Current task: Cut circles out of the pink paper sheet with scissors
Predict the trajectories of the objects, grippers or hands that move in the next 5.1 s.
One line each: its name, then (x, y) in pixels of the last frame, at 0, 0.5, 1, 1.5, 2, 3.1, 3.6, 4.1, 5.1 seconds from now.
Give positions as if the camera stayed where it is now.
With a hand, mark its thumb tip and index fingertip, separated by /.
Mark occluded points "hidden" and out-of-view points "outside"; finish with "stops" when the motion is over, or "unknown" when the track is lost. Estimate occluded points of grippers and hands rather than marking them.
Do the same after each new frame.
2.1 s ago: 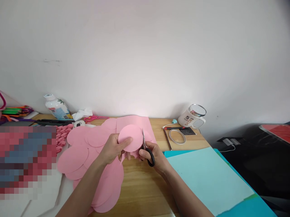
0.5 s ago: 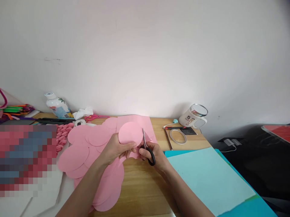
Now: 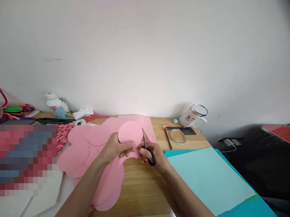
black-handled scissors: (147, 149) (147, 149) (147, 149) (148, 149) (151, 144) (157, 141) (156, 142) (153, 146) (168, 140)
pink paper sheet: (142, 124) (142, 124) (142, 124) (142, 123) (142, 123) (135, 132) (113, 143) (117, 143) (133, 133)
pink paper circle: (130, 134) (131, 134) (131, 134) (131, 134) (116, 125) hidden (128, 131) (128, 131) hidden
left hand: (136, 143)/(133, 150) (135, 143)/(129, 150) (135, 143)/(129, 150) (135, 144)/(129, 148) (127, 130)/(126, 133) (137, 143)/(136, 145) (108, 128)/(110, 126) unknown
right hand: (139, 149)/(137, 151) (138, 151)/(137, 149) (139, 150)/(139, 149) (140, 148)/(142, 152) (144, 140)/(147, 149) (150, 136)/(150, 135) (147, 140)/(152, 131) (142, 145)/(147, 139) (162, 132)/(165, 132)

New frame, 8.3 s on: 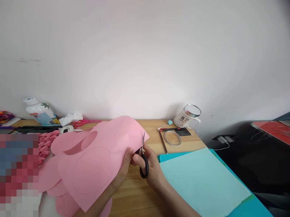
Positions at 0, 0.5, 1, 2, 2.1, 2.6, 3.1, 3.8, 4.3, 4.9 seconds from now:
pink paper sheet: (104, 156) (104, 155) (104, 154) (105, 151) (105, 151) (105, 150) (105, 149) (107, 144) (112, 138) (110, 137)
left hand: (135, 150)/(136, 163) (136, 150)/(137, 164) (133, 149)/(135, 153) (136, 147)/(140, 161) (136, 148)/(138, 162) (131, 148)/(131, 146) (135, 149)/(138, 161) (131, 147)/(131, 157) (131, 149)/(129, 142) (130, 147)/(130, 145)
right hand: (134, 157)/(134, 152) (134, 158)/(135, 154) (134, 155)/(135, 149) (134, 154)/(136, 152) (134, 154)/(136, 152) (131, 157)/(136, 150) (133, 157)/(137, 154) (131, 157)/(134, 156) (133, 154)/(134, 145) (133, 153)/(135, 149)

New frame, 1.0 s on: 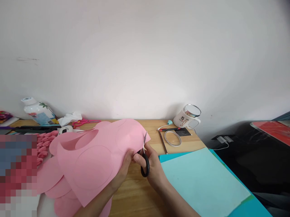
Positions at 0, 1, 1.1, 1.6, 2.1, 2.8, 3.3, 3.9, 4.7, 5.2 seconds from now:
pink paper sheet: (103, 154) (104, 151) (104, 152) (105, 150) (105, 150) (106, 145) (111, 138) (110, 138) (105, 139) (106, 139)
left hand: (132, 150)/(135, 153) (136, 148)/(140, 162) (135, 149)/(138, 163) (130, 149)/(130, 146) (135, 149)/(137, 162) (130, 148)/(130, 157) (130, 149)/(129, 143) (129, 148)/(130, 145) (129, 148)/(130, 151) (130, 149)/(131, 158)
right hand: (134, 156)/(135, 150) (134, 155)/(136, 152) (134, 154)/(135, 153) (131, 158)/(136, 151) (132, 158)/(137, 155) (131, 158)/(134, 157) (133, 155)/(134, 145) (133, 154)/(135, 150) stops

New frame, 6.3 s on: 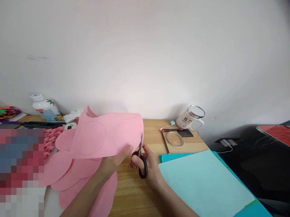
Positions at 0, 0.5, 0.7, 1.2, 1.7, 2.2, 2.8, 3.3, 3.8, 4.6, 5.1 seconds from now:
pink paper sheet: (109, 135) (111, 135) (110, 135) (111, 134) (112, 133) (111, 133) (112, 131) (114, 131) (114, 130) stops
left hand: (132, 145)/(135, 152) (133, 147)/(134, 142) (133, 147)/(134, 145) (133, 146)/(134, 150) (133, 146)/(135, 146) (133, 146)/(135, 146) (128, 144)/(128, 136) stops

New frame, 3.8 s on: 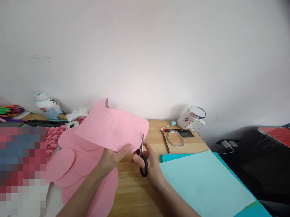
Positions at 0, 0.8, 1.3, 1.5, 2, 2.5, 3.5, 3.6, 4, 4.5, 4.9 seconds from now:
pink paper sheet: (116, 129) (115, 128) (118, 128) (117, 128) (117, 128) (119, 128) (119, 128) (119, 127) (122, 127) stops
right hand: (133, 155)/(136, 145) (131, 154)/(137, 143) (133, 156)/(137, 147) (134, 156)/(136, 148) (135, 157)/(136, 152) (133, 158)/(136, 150) (134, 156)/(139, 150) (134, 156)/(139, 150) (132, 159)/(137, 144) (133, 157)/(136, 148) (132, 158)/(137, 148)

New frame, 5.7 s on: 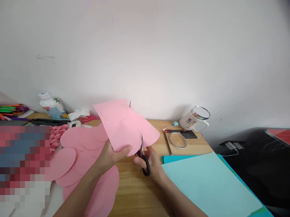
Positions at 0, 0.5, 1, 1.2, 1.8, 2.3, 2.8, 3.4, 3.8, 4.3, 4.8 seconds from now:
pink paper sheet: (127, 127) (129, 127) (131, 126) (132, 128) (132, 127) (132, 127) (133, 127) (135, 127) (137, 127) (137, 129) (138, 131)
left hand: (132, 145)/(131, 134) (130, 143)/(129, 134) (133, 143)/(135, 139) (134, 146)/(136, 142) (134, 145)/(136, 143) (132, 146)/(134, 138) (131, 144)/(134, 140) (133, 143)/(135, 144) (132, 144)/(134, 139) stops
right hand: (132, 160)/(136, 144) (132, 160)/(135, 147) (131, 159)/(137, 148) (132, 161)/(137, 153) (131, 161)/(137, 154) (133, 160)/(137, 154) (133, 160)/(138, 153) (133, 161)/(137, 154) (132, 162)/(135, 160) stops

